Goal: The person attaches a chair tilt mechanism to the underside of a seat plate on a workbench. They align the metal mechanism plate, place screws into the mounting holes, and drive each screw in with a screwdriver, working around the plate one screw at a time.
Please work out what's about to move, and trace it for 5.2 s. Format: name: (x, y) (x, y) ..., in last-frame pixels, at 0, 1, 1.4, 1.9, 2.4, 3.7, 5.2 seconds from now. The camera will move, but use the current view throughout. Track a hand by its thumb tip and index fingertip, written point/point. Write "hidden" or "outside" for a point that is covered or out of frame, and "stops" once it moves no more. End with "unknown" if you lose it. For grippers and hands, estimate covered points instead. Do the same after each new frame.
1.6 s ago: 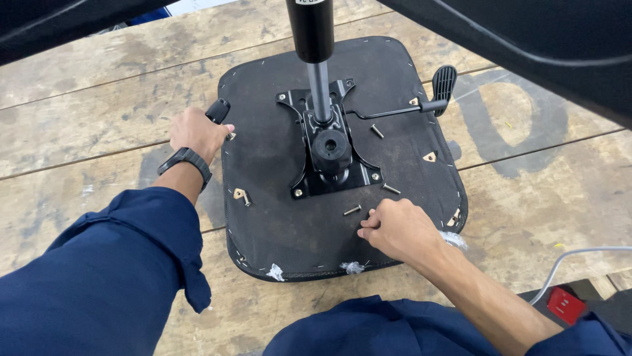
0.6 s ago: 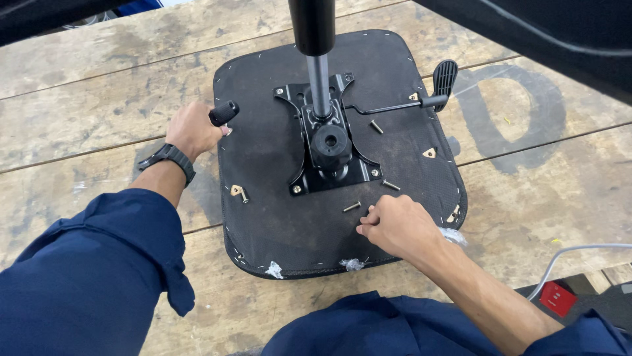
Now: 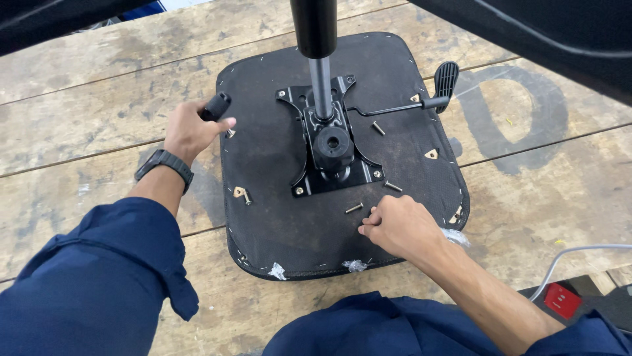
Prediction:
black-handled screwdriver: (214, 109) (170, 83) (171, 83) (174, 76) (183, 79) (178, 81) (170, 100)
left hand: (230, 123)/(218, 115) (162, 55)/(130, 40) (164, 55)/(132, 41) (178, 61)/(150, 30) (174, 43)/(167, 37) (140, 51)/(141, 25) (138, 78)/(135, 61)

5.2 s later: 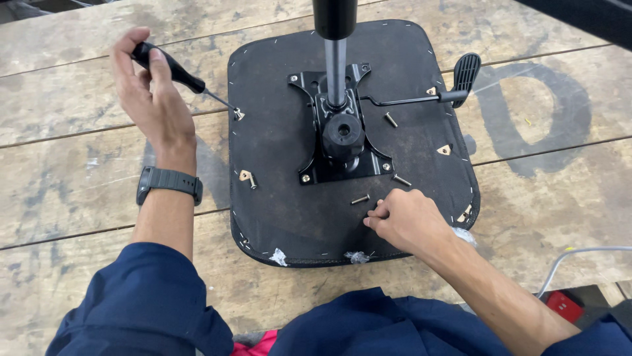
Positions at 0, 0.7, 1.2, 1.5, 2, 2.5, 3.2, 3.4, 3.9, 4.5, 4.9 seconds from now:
black-handled screwdriver: (186, 78) (184, 69) (178, 77) (177, 76) (180, 89) (177, 85) (162, 98) (176, 97) (195, 78) (182, 71) (175, 71)
left hand: (155, 54)/(153, 36) (168, 36)/(164, 17) (171, 36)/(164, 21) (168, 44)/(174, 31) (138, 23)/(180, 65) (152, 13)/(187, 62) (170, 48)/(188, 72) (177, 48)/(190, 72) (202, 35)/(199, 65) (224, 40)/(200, 56) (211, 43)/(202, 36)

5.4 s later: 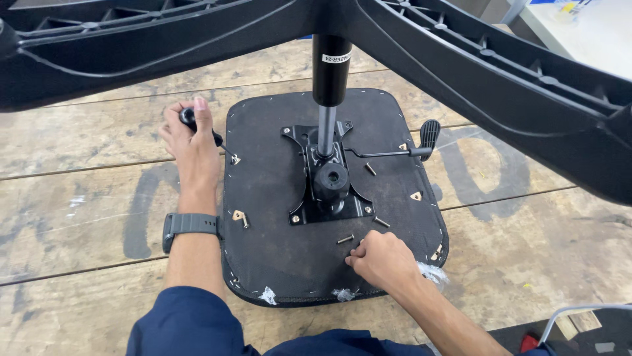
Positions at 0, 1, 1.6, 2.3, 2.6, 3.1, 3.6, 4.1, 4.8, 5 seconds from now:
black-handled screwdriver: (213, 134) (201, 140) (209, 135) (275, 172) (308, 240) (308, 240) (316, 251) (284, 183) (190, 113) (183, 112)
left hand: (202, 101)/(197, 108) (186, 114)/(176, 110) (197, 111)/(189, 98) (221, 139)/(216, 130) (233, 167)/(224, 165) (296, 230)/(306, 213) (318, 265)/(336, 250) (302, 188)/(297, 168) (196, 110)/(160, 70) (190, 110)/(152, 70)

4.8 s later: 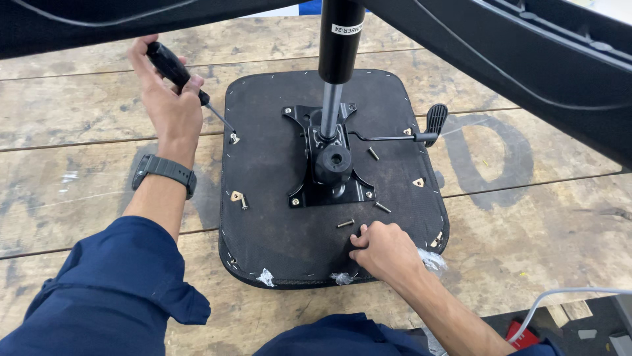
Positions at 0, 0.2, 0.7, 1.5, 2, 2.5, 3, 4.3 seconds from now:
black-handled screwdriver: (190, 85) (182, 84) (186, 87) (204, 86) (209, 88) (204, 94) (188, 99) (202, 95)
left hand: (195, 85)/(158, 39) (190, 85)/(149, 38) (195, 83)/(158, 46) (194, 47)/(197, 45) (210, 51)/(202, 40) (201, 51)/(195, 47) (171, 72)/(167, 53) (209, 77)/(211, 78)

